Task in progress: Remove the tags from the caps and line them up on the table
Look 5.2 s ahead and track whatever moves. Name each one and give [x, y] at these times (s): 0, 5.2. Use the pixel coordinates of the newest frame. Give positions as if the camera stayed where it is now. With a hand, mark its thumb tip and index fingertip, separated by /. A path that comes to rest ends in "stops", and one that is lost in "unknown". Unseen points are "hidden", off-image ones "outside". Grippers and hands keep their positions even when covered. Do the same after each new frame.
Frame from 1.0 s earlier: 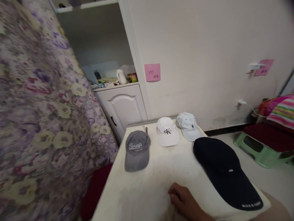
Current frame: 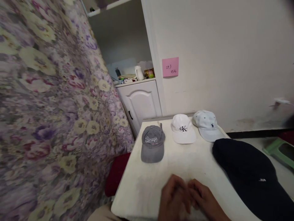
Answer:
grey "Always" baseball cap: [153, 143] [185, 180]
left hand: [179, 190]/[180, 195] [155, 178]/[163, 175]

